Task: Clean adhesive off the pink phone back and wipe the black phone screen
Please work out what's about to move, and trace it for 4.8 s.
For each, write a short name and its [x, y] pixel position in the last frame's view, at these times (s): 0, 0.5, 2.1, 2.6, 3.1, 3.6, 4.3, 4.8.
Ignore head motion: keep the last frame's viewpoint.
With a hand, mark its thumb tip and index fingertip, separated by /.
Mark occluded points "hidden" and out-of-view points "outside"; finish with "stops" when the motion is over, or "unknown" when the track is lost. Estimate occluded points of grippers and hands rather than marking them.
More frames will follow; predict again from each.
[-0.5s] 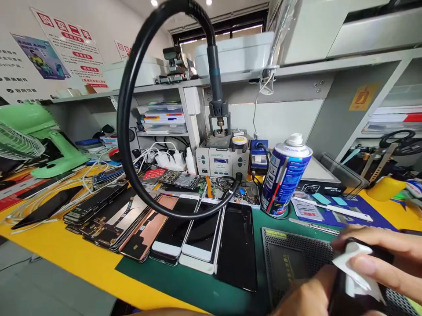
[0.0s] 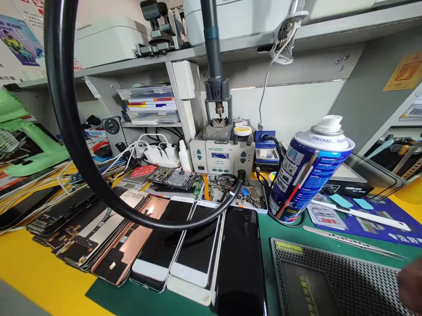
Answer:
black phone: hidden hidden outside [371, 304] [363, 292] [353, 279] [372, 299] [360, 291]
white cleaning wipe: outside [416, 242] outside outside outside outside outside outside

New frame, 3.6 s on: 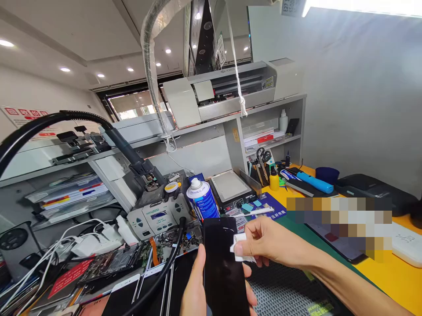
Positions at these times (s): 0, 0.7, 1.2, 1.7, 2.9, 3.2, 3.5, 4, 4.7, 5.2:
black phone: [224, 268] [230, 274] [227, 273] [230, 275] [237, 280] [233, 280] [235, 278] [234, 275] [240, 287] [244, 290]
white cleaning wipe: [241, 247] [244, 236] [241, 242] hidden [239, 234] [238, 260] [242, 238] [232, 279] [231, 266] [239, 239]
left hand: [205, 245]/[251, 273] [207, 247]/[256, 273] [208, 245]/[251, 274] [212, 247]/[253, 295] [211, 250]/[263, 286] [209, 248]/[258, 286] [210, 250]/[262, 284] [211, 247]/[259, 291] [213, 246]/[265, 298] [215, 252]/[269, 299]
right hand: [234, 248]/[253, 251] [237, 234]/[258, 241] [233, 242]/[256, 249] unknown

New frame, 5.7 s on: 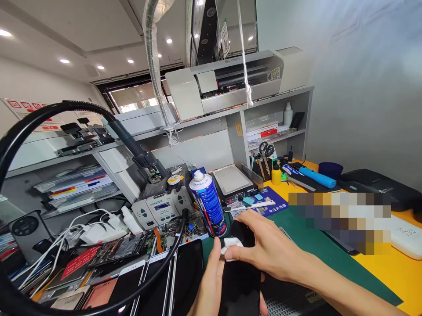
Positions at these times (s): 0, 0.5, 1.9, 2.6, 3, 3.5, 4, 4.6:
black phone: [241, 276] [241, 279] [241, 279] [241, 275] [237, 266] [235, 268] [232, 264] [223, 262]
white cleaning wipe: [231, 247] [232, 263] [232, 255] [239, 233] [236, 238] [234, 244] [241, 223] [233, 256]
left hand: [217, 236]/[264, 283] [216, 237]/[263, 281] [216, 238]/[265, 286] [220, 238]/[271, 285] [215, 238]/[261, 274] [213, 236]/[260, 270] [210, 235]/[258, 265] [204, 231]/[245, 249]
right hand: [226, 251]/[234, 234] [230, 273]/[230, 227] [228, 259]/[229, 230] [230, 233]/[229, 220] [229, 237]/[229, 228] [227, 247]/[228, 228] [235, 213]/[244, 242] [224, 262]/[234, 250]

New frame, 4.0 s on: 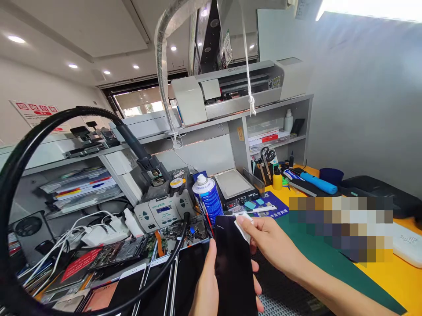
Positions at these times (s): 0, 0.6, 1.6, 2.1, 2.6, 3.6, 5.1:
black phone: [234, 268] [225, 265] [222, 264] [224, 263] [217, 259] [222, 259] [230, 278]
white cleaning wipe: [243, 226] [235, 260] [236, 270] [234, 244] [234, 285] [233, 281] [242, 252]
left hand: [212, 239]/[260, 270] [206, 234]/[247, 254] [207, 231]/[240, 237] [207, 233]/[239, 243] [200, 230]/[236, 234] [207, 233]/[233, 234] [213, 238]/[249, 270]
right hand: [237, 216]/[246, 246] [226, 265]/[236, 253] [231, 279]/[245, 261] [228, 244]/[239, 250] [231, 302]/[239, 271] [225, 293]/[223, 263] [238, 236]/[243, 245]

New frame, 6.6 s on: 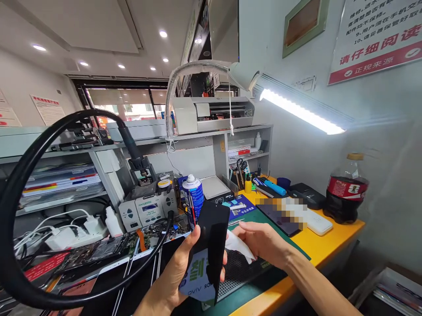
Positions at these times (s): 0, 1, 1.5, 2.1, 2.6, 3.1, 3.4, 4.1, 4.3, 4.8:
black phone: [207, 252] [202, 256] [202, 253] [201, 255] [202, 256] [202, 255] [207, 257] [218, 269] [219, 270] [225, 263]
white cleaning wipe: [239, 246] [237, 262] [238, 253] [233, 247] [236, 241] [236, 241] [236, 241] [272, 243] [263, 250] [264, 247]
left hand: [199, 226]/[225, 242] [196, 225]/[222, 251] [197, 223]/[224, 240] [196, 224]/[225, 244] [195, 225]/[227, 243] [188, 223]/[226, 236] [199, 224]/[228, 240] [230, 250]/[230, 254] [232, 249]/[228, 254] [230, 252]/[222, 251]
right hand: [236, 222]/[231, 245] [232, 259]/[230, 263] [235, 244]/[228, 247] [244, 241]/[236, 230] [263, 233]/[256, 242] [261, 242]/[263, 258] [250, 227]/[246, 230] [267, 234]/[272, 244] [260, 239]/[260, 240] [239, 217]/[237, 211]

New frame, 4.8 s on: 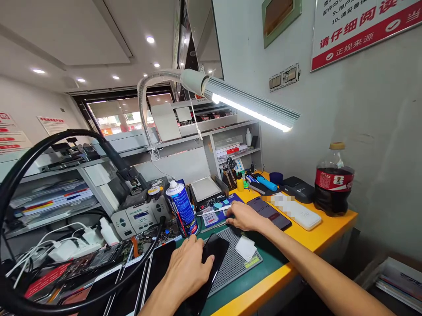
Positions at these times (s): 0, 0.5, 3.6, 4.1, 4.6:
black phone: [210, 265] [210, 261] [187, 255] stops
metal tweezers: [214, 226] [211, 215] hidden hidden [152, 241]
left hand: [212, 254]/[206, 253] [209, 246]/[207, 249] unknown
right hand: [226, 218]/[225, 211] [223, 216]/[221, 211] [200, 227]/[204, 247] [199, 228]/[202, 246] [199, 221]/[198, 237]

